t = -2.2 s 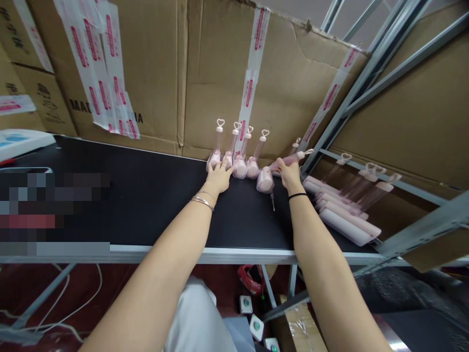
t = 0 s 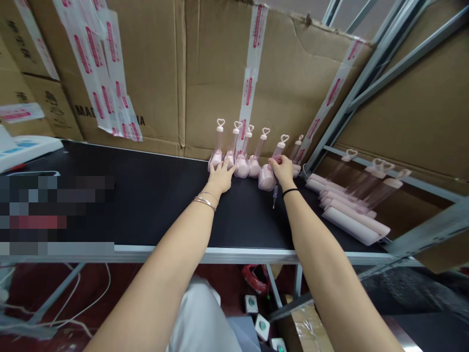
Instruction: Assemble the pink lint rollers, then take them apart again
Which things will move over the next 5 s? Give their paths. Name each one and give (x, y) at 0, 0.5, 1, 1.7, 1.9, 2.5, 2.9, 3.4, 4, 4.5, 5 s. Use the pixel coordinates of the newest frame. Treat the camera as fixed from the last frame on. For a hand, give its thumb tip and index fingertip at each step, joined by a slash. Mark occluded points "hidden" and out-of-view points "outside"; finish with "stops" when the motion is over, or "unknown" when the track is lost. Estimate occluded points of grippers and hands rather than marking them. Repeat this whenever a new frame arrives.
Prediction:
right hand: (268, 159)/(272, 160) (269, 160)/(272, 162) (279, 158)/(281, 160) (276, 163)/(283, 162) (276, 164)/(282, 163) (273, 166)/(280, 165) (275, 165)/(281, 164) (277, 161)/(283, 160) (280, 163)/(285, 158) (275, 160)/(284, 162) (274, 161)/(281, 161)

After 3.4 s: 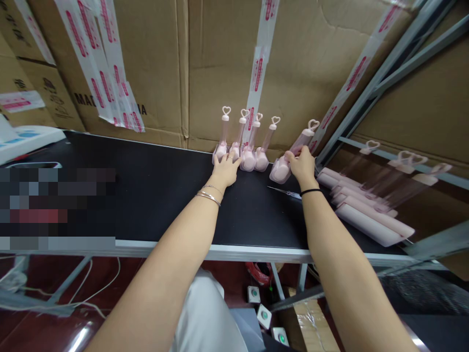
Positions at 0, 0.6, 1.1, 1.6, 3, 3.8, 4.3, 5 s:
pink lint roller with heart handle: (281, 170) (280, 173) (281, 173) (281, 174) (281, 174) (281, 175) (275, 171) (276, 161)
right hand: (287, 154)/(293, 153) (290, 156)/(296, 151) (285, 153)/(295, 155) (283, 154)/(291, 154) (288, 152)/(291, 156) (280, 161)/(290, 158) (278, 156)/(285, 153) (280, 172)/(276, 156)

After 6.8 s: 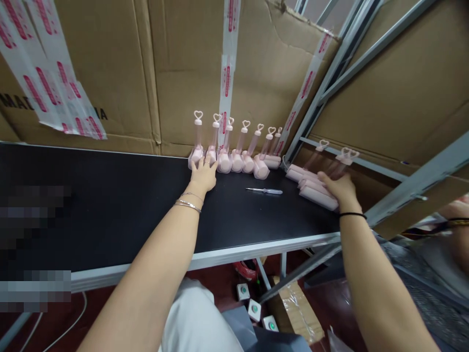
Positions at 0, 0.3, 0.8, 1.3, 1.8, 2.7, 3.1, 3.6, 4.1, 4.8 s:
pink lint roller with heart handle: (196, 156) (196, 156) (196, 156) (197, 155) (192, 160) (174, 157) (170, 154) stops
pink lint roller with heart handle: (314, 186) (304, 180) (280, 167) (286, 172) stops
pink lint roller frame: (320, 193) (307, 186) (278, 171) (281, 173) (281, 173) (280, 175) (234, 149) (200, 171) (207, 161) (226, 163)
translucent purple roller cover: hidden hidden hidden hidden hidden hidden (228, 159) (200, 182) (210, 182) (201, 171)
white adhesive roll: hidden hidden hidden hidden hidden hidden hidden hidden (204, 169) (217, 166)
translucent roller handle with heart loop: hidden hidden hidden (293, 150) (293, 150) (295, 150) (253, 114) (203, 143) (225, 132) (252, 145)
left hand: (214, 175)/(217, 163) (214, 176)/(217, 163) (213, 176)/(216, 163) (199, 167)/(199, 155) (185, 166)/(185, 160) (173, 156)/(174, 155) (177, 151)/(181, 146) (200, 176)/(196, 165) (203, 188)/(194, 154) (207, 152)/(206, 149)
right hand: (322, 175)/(343, 174) (303, 174)/(310, 174) (284, 164)/(296, 160) (233, 174)/(233, 171) (209, 185)/(209, 181) (283, 178)/(291, 171) (239, 164)/(244, 154) (203, 174)/(205, 167) (215, 157)/(218, 161) (238, 143)/(232, 150)

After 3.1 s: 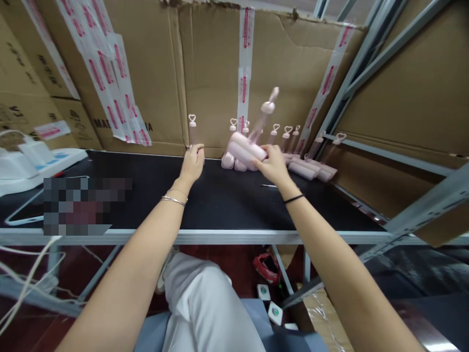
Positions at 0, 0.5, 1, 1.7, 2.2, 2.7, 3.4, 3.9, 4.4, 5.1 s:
pink lint roller frame: (248, 147) (219, 167) (225, 158) (240, 160) (218, 156) (227, 164) (233, 173) (215, 178) (224, 187) (224, 187)
translucent purple roller cover: (243, 156) (217, 176) (226, 176) (220, 168) (215, 160) stops
white adhesive roll: hidden hidden (222, 165) (232, 161) (208, 150) (218, 164) (223, 172) (214, 154) (217, 161) (221, 166)
translucent roller handle with heart loop: (264, 114) (222, 143) (239, 132) (263, 142) (239, 155) hidden hidden hidden (227, 171) hidden
small screwdriver: (270, 186) (270, 186) (270, 186) (270, 186) (270, 186) (270, 186) (270, 186) (270, 186) (273, 184) (231, 167)
left hand: (200, 151)/(204, 146) (219, 171)/(216, 162) (221, 182)/(214, 153) (223, 150)/(224, 148) (223, 153)/(213, 144) (222, 169)/(222, 159) (218, 176)/(227, 175) (221, 166)/(219, 151) (223, 169)/(218, 155) (229, 171)/(221, 162)
right hand: (252, 160)/(257, 151) (221, 170)/(224, 164) (231, 154)/(234, 158) (250, 141)/(245, 147) (255, 143)/(268, 131) (233, 166)/(226, 161) (235, 178)/(231, 178) (230, 187)/(228, 182) (272, 184)/(270, 184) (231, 168)/(231, 172)

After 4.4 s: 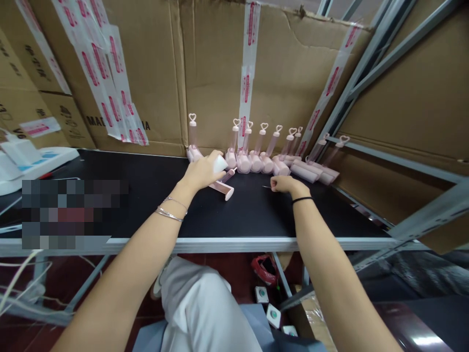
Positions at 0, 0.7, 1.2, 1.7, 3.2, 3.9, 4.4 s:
pink lint roller frame: (222, 189) (222, 189) (222, 189) (222, 189) (215, 185) (229, 149) (217, 168)
white adhesive roll: (219, 164) (223, 169) (225, 172) (232, 174) hidden (186, 177) (186, 177)
translucent roller handle with heart loop: (229, 175) hidden hidden hidden (229, 178) (221, 168) hidden
small screwdriver: (276, 188) (234, 171) (235, 172) (247, 173) (281, 194) (281, 194) (260, 184)
round pink end cap: hidden hidden (230, 172) (239, 169) hidden (230, 188) (230, 188)
left hand: (225, 173)/(220, 158) (232, 175)/(223, 165) (231, 177)/(224, 166) (234, 177)/(229, 165) unknown
right hand: (274, 188)/(273, 188) (234, 172)/(233, 175) (235, 174)/(232, 179) (246, 175)/(240, 178) (242, 179)/(231, 174) (227, 164)/(223, 157) (262, 185)/(260, 186)

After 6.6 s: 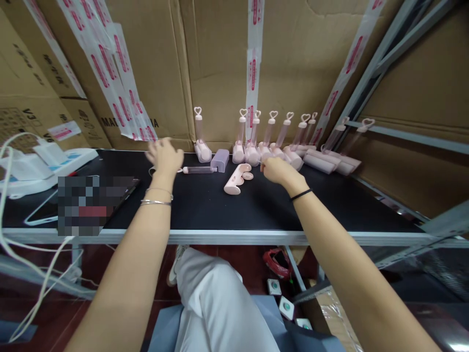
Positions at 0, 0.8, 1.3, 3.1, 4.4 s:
pink lint roller frame: (235, 179) (201, 186) (195, 188) (174, 170) (174, 170)
translucent purple roller cover: (220, 160) hidden hidden (187, 165) (187, 165)
small screwdriver: (262, 166) (236, 158) (222, 154) (238, 170) (235, 173)
left hand: (181, 153)/(172, 142) (195, 164)/(186, 163) (188, 175)/(184, 167) (176, 153)/(171, 147) (210, 160)/(205, 154)

